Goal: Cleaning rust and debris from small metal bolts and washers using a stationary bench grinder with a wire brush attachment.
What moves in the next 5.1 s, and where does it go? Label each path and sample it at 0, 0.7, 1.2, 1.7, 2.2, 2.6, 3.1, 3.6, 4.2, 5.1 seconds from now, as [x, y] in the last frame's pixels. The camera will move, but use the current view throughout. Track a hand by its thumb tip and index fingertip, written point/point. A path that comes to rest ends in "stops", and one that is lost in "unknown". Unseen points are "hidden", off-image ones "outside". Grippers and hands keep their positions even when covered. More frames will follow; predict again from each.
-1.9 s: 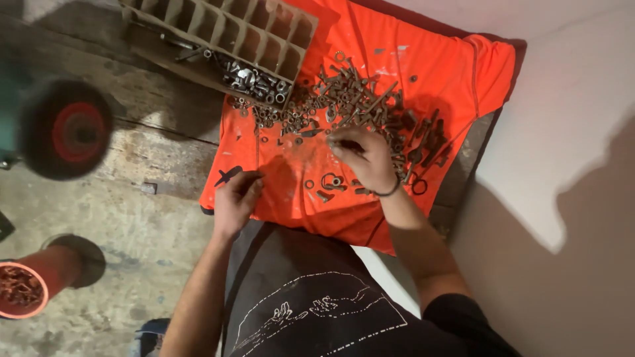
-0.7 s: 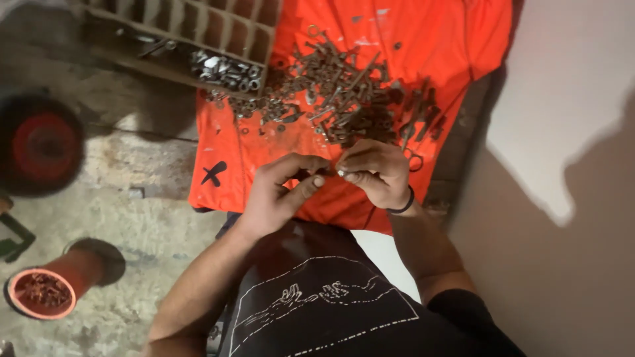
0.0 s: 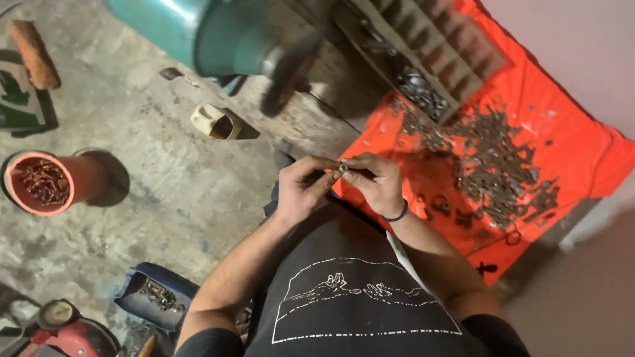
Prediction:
small metal nut: [343, 168] [302, 148] [302, 137] [305, 135] [304, 131] stops
left hand: [336, 175]/[334, 167] [295, 156]/[291, 150] [295, 142]/[294, 137] [296, 137]/[295, 133] [295, 130]/[295, 130] [295, 135]/[292, 131] [295, 130]/[290, 125] [295, 128]/[291, 125] [296, 133]/[292, 125] [295, 128]/[294, 126]
right hand: [345, 174]/[345, 164] [312, 149]/[308, 146] [310, 139]/[307, 139] [311, 138]/[310, 137] [314, 133]/[315, 133] [310, 135]/[311, 132] [316, 133]/[317, 132] stops

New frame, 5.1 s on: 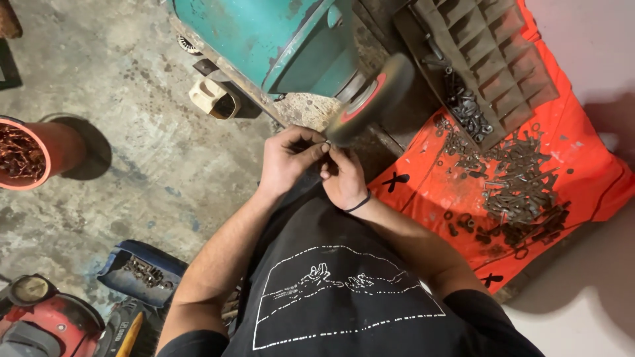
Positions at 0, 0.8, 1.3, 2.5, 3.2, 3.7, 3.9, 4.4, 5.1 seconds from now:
small metal nut: [327, 144] [328, 144] [332, 144] [330, 144] [328, 150] [333, 147] [331, 146] [330, 148] [325, 160]
left hand: [323, 146]/[321, 143] [325, 146]/[322, 141] [328, 145]/[323, 143] [324, 147]/[320, 142] [321, 156]/[323, 146] [325, 152]/[324, 142] [325, 149]/[325, 146] [325, 150]/[321, 148] [323, 163]/[321, 163]
right hand: [334, 146]/[330, 144] [335, 148]/[336, 144] [336, 147]/[333, 148] [336, 147]/[337, 144] [335, 153]/[329, 151] [342, 150]/[332, 151] [341, 150]/[332, 151] [338, 150]/[330, 148] [328, 168]/[330, 155]

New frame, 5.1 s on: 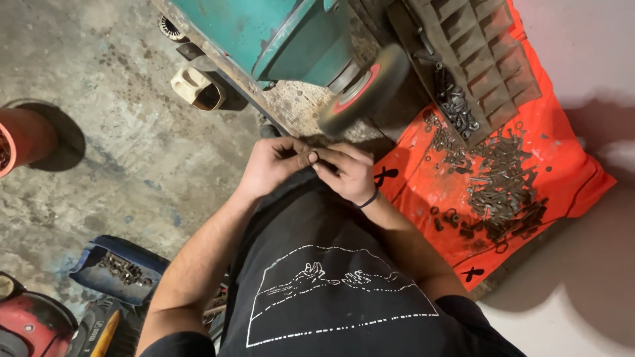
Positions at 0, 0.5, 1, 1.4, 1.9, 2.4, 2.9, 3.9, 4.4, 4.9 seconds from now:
small metal nut: [314, 154] [316, 150] [315, 141] [320, 140] [323, 140] [319, 140] [320, 156] hidden hidden hidden
dark flat metal piece: [462, 170] [462, 170] [462, 170] [462, 170] [462, 170] [462, 170] [462, 170] [462, 170] [462, 170] [505, 191]
left hand: [312, 157]/[309, 157] [310, 154]/[313, 152] [309, 147]/[312, 142] [317, 143]/[319, 142] [320, 141]/[319, 145] [314, 142]/[315, 142] [314, 164]/[313, 159] [341, 186]/[335, 197] [395, 212]/[392, 213] [395, 202]/[392, 208]
right hand: [317, 161]/[319, 148] [320, 156]/[324, 145] [323, 146]/[320, 143] [328, 143]/[329, 141] [330, 143]/[330, 140] [328, 142]/[329, 141] [330, 156]/[327, 152] [467, 131]/[480, 122] [457, 183]/[461, 178] [470, 184]/[475, 179]

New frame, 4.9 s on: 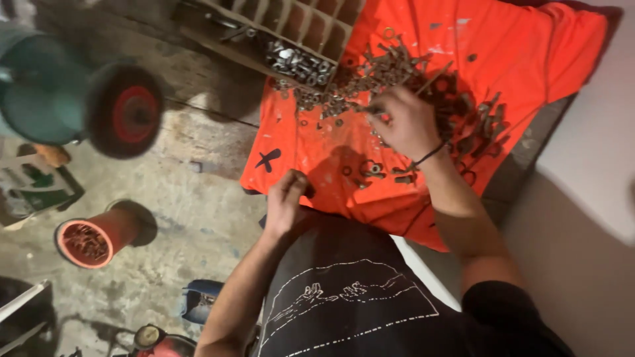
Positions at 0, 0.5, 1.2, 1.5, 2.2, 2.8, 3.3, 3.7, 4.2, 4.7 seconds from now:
rusty metal bolt: hidden hidden hidden [370, 116] [242, 183] [218, 180] [210, 182] stops
dark flat metal piece: [373, 109] [403, 94] [451, 69] stops
left hand: [302, 180]/[308, 186] [312, 166]/[300, 184] [321, 180]/[316, 179] [302, 180]/[305, 175] [230, 186]/[237, 190] [227, 196]/[214, 170] [227, 205]/[208, 170] [228, 204]/[204, 169] [224, 208]/[206, 169] [218, 203]/[201, 167]
right hand: [369, 114]/[372, 104] [413, 90]/[423, 77] [365, 110]/[370, 89] [377, 117]/[378, 112] [244, 188]/[253, 190] [217, 171]/[219, 177] [210, 170]/[216, 182] [218, 169]/[221, 179] [220, 168]/[225, 178] [213, 169]/[215, 179]

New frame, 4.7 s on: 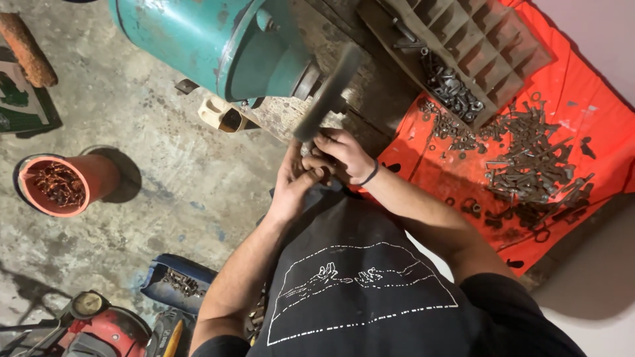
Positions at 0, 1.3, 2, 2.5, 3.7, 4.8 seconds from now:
left hand: [320, 171]/[304, 128] [303, 157]/[309, 146] [320, 173]/[303, 129] [325, 169]/[315, 122] [311, 166]/[310, 136] [318, 179]/[317, 138]
right hand: [319, 135]/[311, 145] [318, 145]/[316, 147] [321, 136]/[314, 145] [326, 135]/[321, 133] [320, 160]/[321, 149] [324, 144]/[320, 151]

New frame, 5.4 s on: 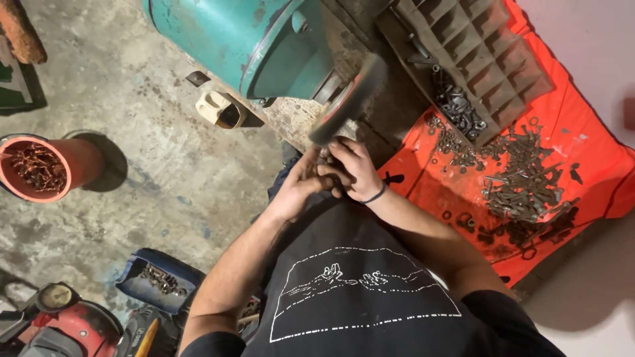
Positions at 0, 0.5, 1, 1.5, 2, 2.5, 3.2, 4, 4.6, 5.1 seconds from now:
rusty metal bolt: [324, 154] [322, 152] [329, 172] [322, 154] [321, 156] [314, 177] [316, 153] [325, 153] [322, 155] [397, 150]
left hand: [330, 181]/[334, 135] [326, 180]/[328, 133] [332, 199]/[334, 156] [328, 176]/[335, 148] [327, 182]/[330, 142] [308, 186]/[309, 181] [323, 181]/[321, 152] [334, 190]/[329, 143] [330, 189]/[324, 140] [331, 199]/[334, 211]
right hand: [336, 141]/[329, 149] [332, 142]/[323, 148] [335, 151]/[333, 166] [329, 143]/[326, 152] [328, 145]/[323, 156] [320, 176]/[326, 165] [324, 153]/[319, 156] [332, 146]/[330, 156] [329, 147]/[329, 162] [401, 138]/[396, 148]

